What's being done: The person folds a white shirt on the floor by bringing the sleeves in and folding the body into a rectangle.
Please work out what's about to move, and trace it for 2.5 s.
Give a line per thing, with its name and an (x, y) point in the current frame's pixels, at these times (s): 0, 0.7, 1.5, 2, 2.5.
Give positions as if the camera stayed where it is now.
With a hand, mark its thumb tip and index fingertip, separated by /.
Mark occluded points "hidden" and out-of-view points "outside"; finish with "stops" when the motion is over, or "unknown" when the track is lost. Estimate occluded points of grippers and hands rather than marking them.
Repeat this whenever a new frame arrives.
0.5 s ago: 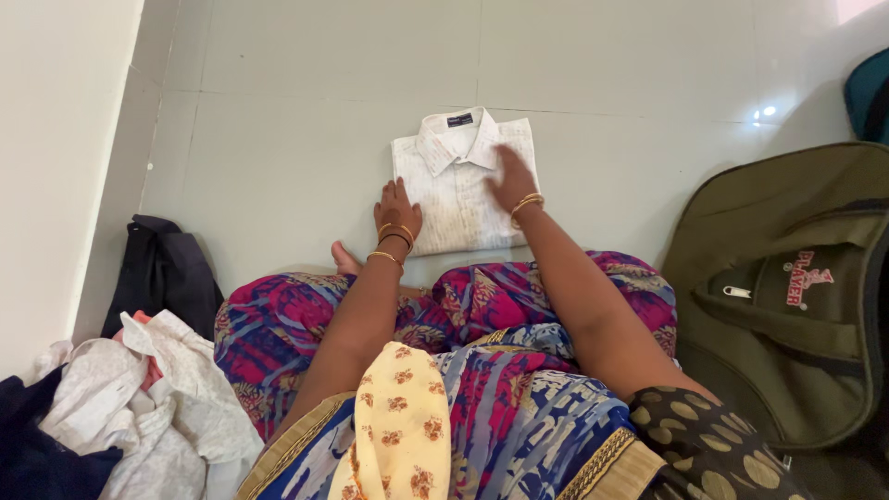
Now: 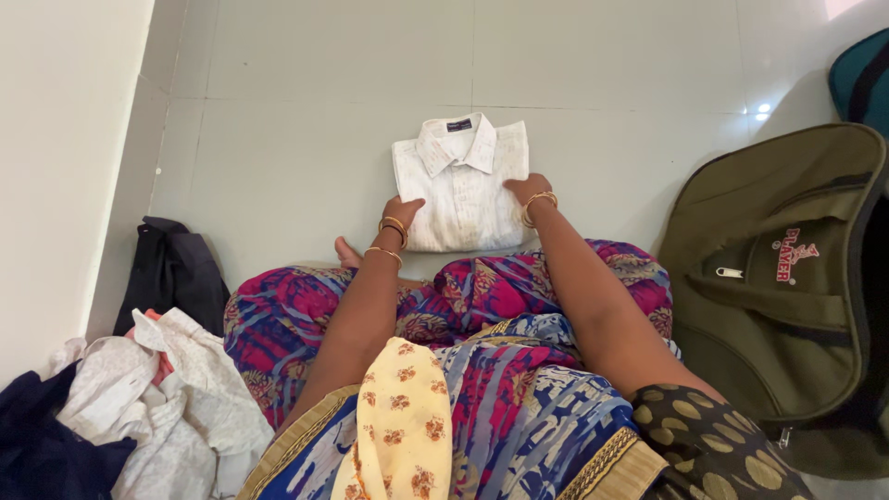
left hand: (424, 200)/(416, 199) (485, 284)/(490, 237) (434, 264)/(415, 221) stops
right hand: (506, 183)/(525, 186) (468, 228)/(483, 215) unknown

